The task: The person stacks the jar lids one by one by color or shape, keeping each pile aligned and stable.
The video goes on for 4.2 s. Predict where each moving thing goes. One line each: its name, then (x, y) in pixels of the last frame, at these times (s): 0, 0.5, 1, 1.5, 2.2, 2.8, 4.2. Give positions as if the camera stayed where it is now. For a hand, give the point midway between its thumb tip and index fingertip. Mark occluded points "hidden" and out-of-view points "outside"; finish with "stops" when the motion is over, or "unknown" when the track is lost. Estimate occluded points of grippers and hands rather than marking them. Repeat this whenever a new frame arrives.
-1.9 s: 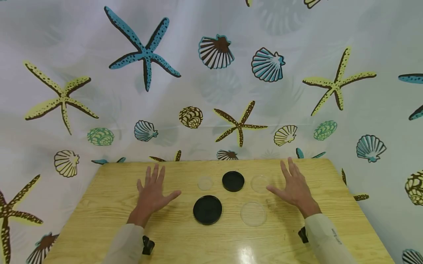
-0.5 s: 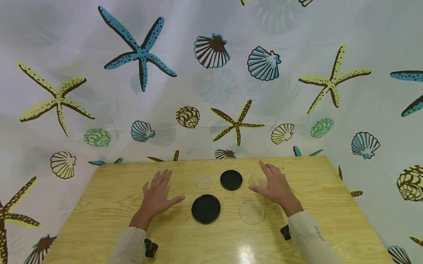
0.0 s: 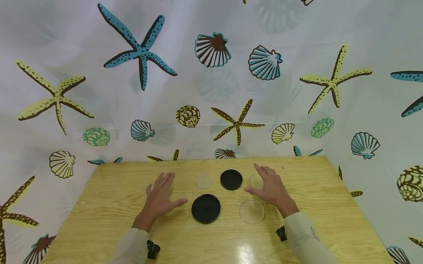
left hand: (173, 180) (176, 182) (177, 184) (179, 187) (183, 192) (186, 194) (189, 198)
right hand: (235, 171) (230, 174) (227, 177) (224, 180) (218, 185) (214, 189) (207, 198)

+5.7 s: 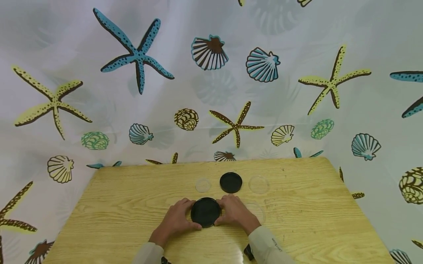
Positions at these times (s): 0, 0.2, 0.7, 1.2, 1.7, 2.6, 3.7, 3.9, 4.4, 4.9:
large black jar lid: (206, 212) (205, 212) (205, 212) (203, 213) (202, 215) (201, 219) (201, 224) stops
left hand: (191, 205) (190, 205) (190, 205) (188, 206) (188, 207) (187, 211) (186, 216) stops
right hand: (204, 203) (204, 203) (203, 204) (201, 205) (201, 206) (199, 210) (199, 216) stops

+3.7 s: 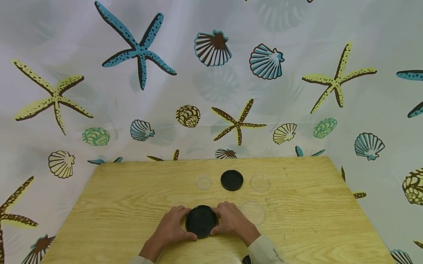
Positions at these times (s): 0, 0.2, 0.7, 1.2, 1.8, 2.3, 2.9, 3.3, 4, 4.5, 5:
left hand: (186, 214) (186, 214) (186, 215) (186, 215) (186, 214) (186, 214) (186, 212) (186, 209) (189, 200) (190, 198) (194, 194)
right hand: (199, 213) (199, 214) (199, 214) (199, 214) (200, 214) (201, 215) (203, 212) (205, 213) (209, 206) (215, 200) (219, 196)

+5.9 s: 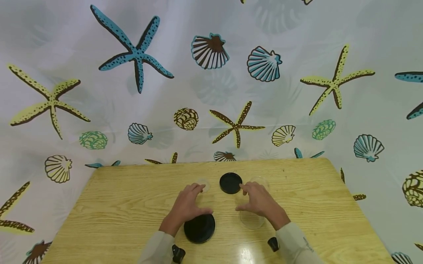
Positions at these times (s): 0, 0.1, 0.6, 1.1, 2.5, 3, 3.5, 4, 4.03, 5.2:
left hand: (199, 191) (200, 190) (202, 185) (207, 181) (211, 177) (211, 176) (211, 177) (212, 178) stops
right hand: (224, 190) (224, 189) (226, 184) (227, 180) (225, 175) (226, 175) (225, 176) stops

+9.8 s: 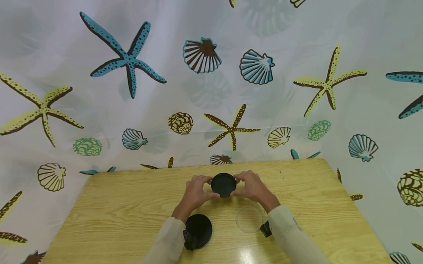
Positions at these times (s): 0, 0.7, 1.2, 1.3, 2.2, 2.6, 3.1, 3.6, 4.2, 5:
smaller black jar lid: (223, 185) (220, 189) (217, 192) (216, 192) (209, 200) (207, 204) (204, 210) (201, 214) (198, 218) (197, 225)
left hand: (206, 181) (202, 185) (199, 187) (198, 188) (191, 195) (190, 199) (187, 204) (184, 207) (183, 212) (180, 218)
right hand: (218, 181) (215, 183) (213, 186) (212, 187) (206, 193) (204, 197) (201, 202) (199, 206) (197, 210) (194, 215)

